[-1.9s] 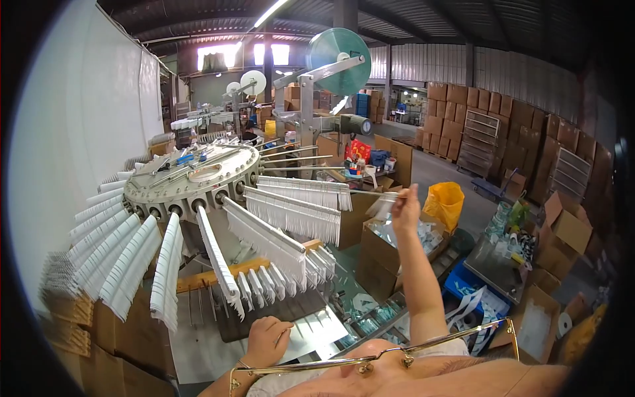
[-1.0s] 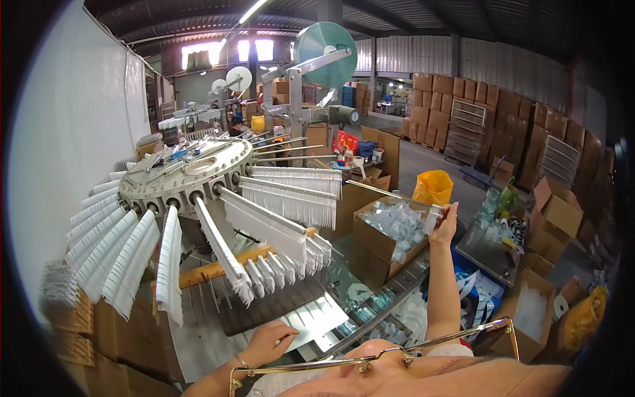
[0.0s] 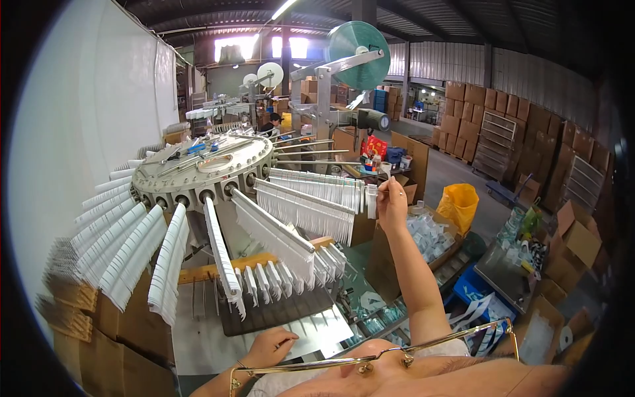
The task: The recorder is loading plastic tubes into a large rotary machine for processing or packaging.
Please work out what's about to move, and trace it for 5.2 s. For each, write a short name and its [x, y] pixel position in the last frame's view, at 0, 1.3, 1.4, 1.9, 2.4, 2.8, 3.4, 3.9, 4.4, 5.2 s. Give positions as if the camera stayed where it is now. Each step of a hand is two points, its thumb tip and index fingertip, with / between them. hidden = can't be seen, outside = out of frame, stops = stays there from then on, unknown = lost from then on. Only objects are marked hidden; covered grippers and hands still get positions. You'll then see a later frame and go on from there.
long metal transfer rod: [378, 182] [413, 199] [468, 241] [295, 336] [251, 340] [276, 350] [287, 338] [316, 350] [357, 360] [348, 337]
small bunch of white plastic pieces: [372, 200] [442, 217] [466, 243] [334, 379] hidden hidden hidden hidden hidden hidden
row of white plastic pieces: hidden hidden hidden hidden hidden [275, 355] [289, 353] [309, 354] [350, 376] [342, 344]
left hand: [291, 342]/[295, 339] [274, 346]/[278, 343] [260, 344]/[264, 342] [227, 291]/[230, 282] [259, 295]/[258, 287] [246, 274]/[254, 277] [256, 269]/[262, 272] [272, 306]/[276, 293] [304, 315]/[313, 316] [278, 310]/[275, 292]
right hand: [393, 179]/[382, 189] [471, 203]/[460, 212] [491, 232]/[483, 241] [357, 384]/[351, 380] [269, 371]/[268, 364] [306, 392]/[303, 386] [319, 379]/[315, 374] [348, 393]/[343, 389] [434, 390]/[418, 389] [410, 377]/[400, 372]

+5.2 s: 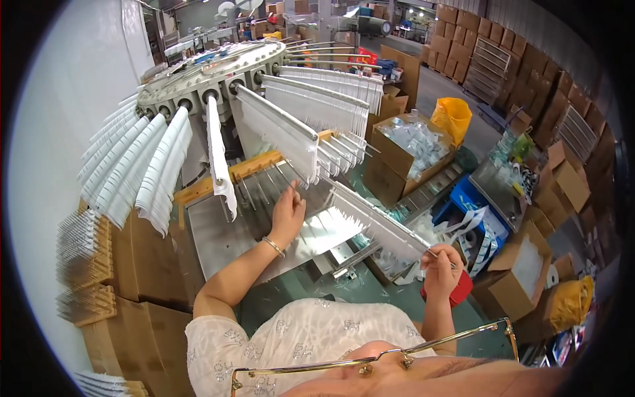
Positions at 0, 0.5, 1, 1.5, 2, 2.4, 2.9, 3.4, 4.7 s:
long metal transfer rod: [382, 216] [350, 205] [399, 231] [413, 238] [427, 235] [447, 226] [442, 142] [412, 82] [370, 74]
row of white plastic pieces: [377, 224] [336, 210] [394, 237] [424, 251] [440, 249] [450, 232] [446, 146] [417, 90] [345, 76]
left hand: [304, 204]/[300, 186] [299, 191]/[300, 176] [341, 216]/[355, 194] [431, 249]/[438, 241] [440, 236]/[445, 232] [401, 177]/[407, 176] [395, 118]/[396, 107] [375, 98]/[372, 75] [336, 218]/[339, 214]
right hand: [443, 254]/[434, 249] [389, 236]/[378, 229] [454, 271]/[452, 267] [458, 273]/[457, 267] [467, 269]/[466, 264] [493, 265]/[492, 259] [495, 168]/[488, 167] [461, 95]/[453, 95] [403, 70]/[392, 79]

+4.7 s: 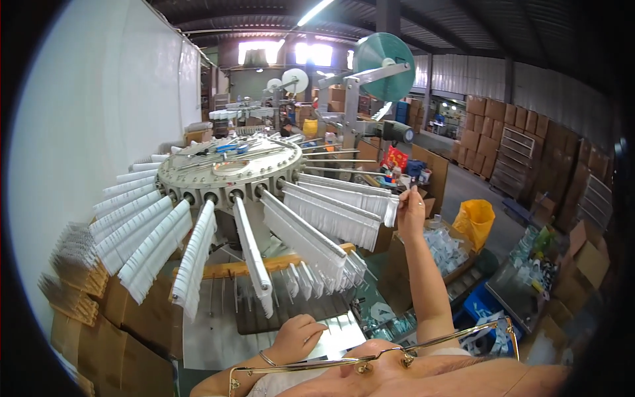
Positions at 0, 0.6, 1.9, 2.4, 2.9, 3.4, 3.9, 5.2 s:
long metal transfer rod: [382, 192] [405, 199] [345, 287] [342, 287] [354, 331] [333, 336] [345, 332] [377, 339]
row of white plastic pieces: hidden hidden hidden hidden hidden [320, 326] [342, 345] [371, 349]
left hand: [319, 333]/[323, 329] [315, 334]/[319, 331] [300, 321]/[304, 302] [296, 321]/[300, 300] [308, 335]/[320, 328] [285, 272]/[287, 271] [293, 280]/[300, 280] [326, 315]/[334, 292]
right hand: [416, 187]/[404, 198] [435, 192]/[420, 201] [384, 206]/[381, 206] [382, 261]/[380, 263] [415, 341]/[400, 341] [362, 375]/[357, 367] [375, 375]/[371, 369] [423, 381]/[414, 377]

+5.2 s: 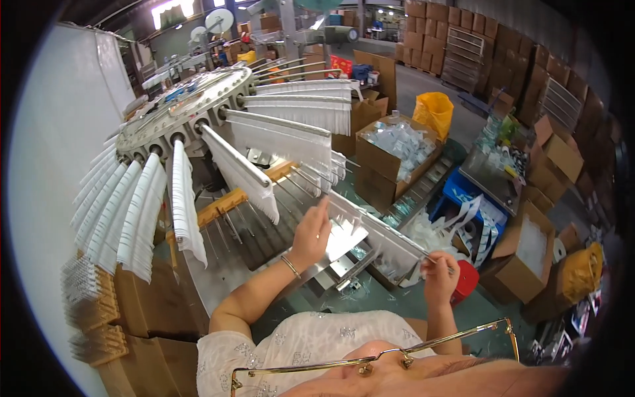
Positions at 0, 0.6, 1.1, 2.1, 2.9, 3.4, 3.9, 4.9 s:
long metal transfer rod: [380, 226] [416, 209] [429, 160] [386, 103] [319, 75] [317, 77] [334, 76] [335, 76]
row of white plastic pieces: [379, 236] [416, 218] [435, 165] [394, 108] [324, 83] [311, 83] [304, 83] [304, 83]
left hand: [324, 217]/[324, 191] [364, 193]/[372, 184] [382, 154]/[385, 148] [346, 103]/[344, 94] [411, 152]/[419, 135] [351, 209]/[355, 198] [332, 220]/[335, 213] [328, 227]/[329, 222]
right hand: [438, 257]/[429, 256] [479, 215]/[466, 221] [473, 155]/[465, 164] [430, 106]/[424, 109] [358, 66]/[349, 71] [349, 64]/[342, 75] stops

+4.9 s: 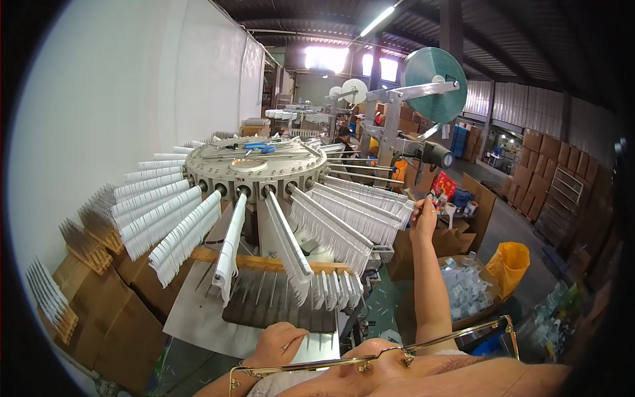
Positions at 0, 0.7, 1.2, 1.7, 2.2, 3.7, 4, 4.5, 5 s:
long metal transfer rod: [409, 201] [424, 209] [468, 266] [377, 294] hidden [331, 349] [325, 341] [336, 352] [347, 352]
row of white plastic pieces: hidden hidden hidden hidden hidden [321, 339] [308, 318] [324, 341] [337, 353]
left hand: [301, 337]/[305, 334] [298, 341]/[302, 339] [324, 341]/[329, 336] [329, 327]/[337, 305] unknown
right hand: [431, 197]/[419, 206] [449, 201]/[436, 210] [503, 257]/[493, 268] [413, 229]/[402, 229] [394, 213]/[391, 214] [346, 396]/[347, 388] [334, 383]/[336, 375] [345, 394]/[348, 388] [354, 390]/[356, 384]

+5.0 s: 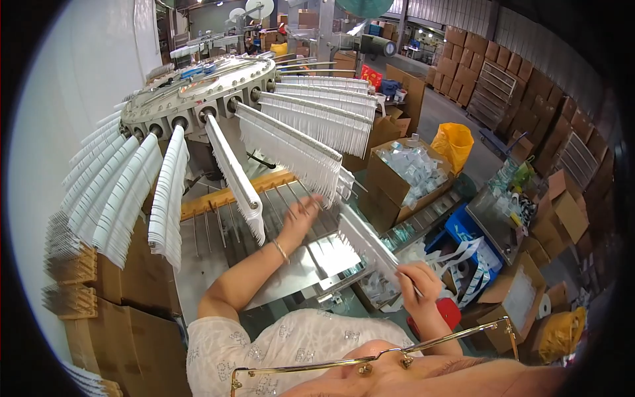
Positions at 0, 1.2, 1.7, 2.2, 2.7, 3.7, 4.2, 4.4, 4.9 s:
long metal transfer rod: [375, 239] [375, 220] [410, 249] [439, 236] [447, 183] [434, 151] [423, 142] [420, 144] [426, 150]
row of white plastic pieces: [367, 244] [368, 224] [406, 255] [434, 246] [445, 192] [434, 160] [423, 148] [421, 150] [426, 156]
left hand: [315, 205]/[318, 209] [330, 204]/[329, 194] [368, 211]/[378, 195] [395, 204]/[401, 197] [405, 165]/[407, 159] [398, 143]/[398, 137] [392, 142]/[389, 140] [394, 150]/[389, 149] [395, 144]/[392, 146]
right hand: [400, 272]/[400, 266] [405, 262]/[402, 258] [465, 289]/[456, 287] [491, 257]/[477, 262] [489, 192]/[480, 199] [470, 149]/[465, 157] [457, 146]/[452, 148] stops

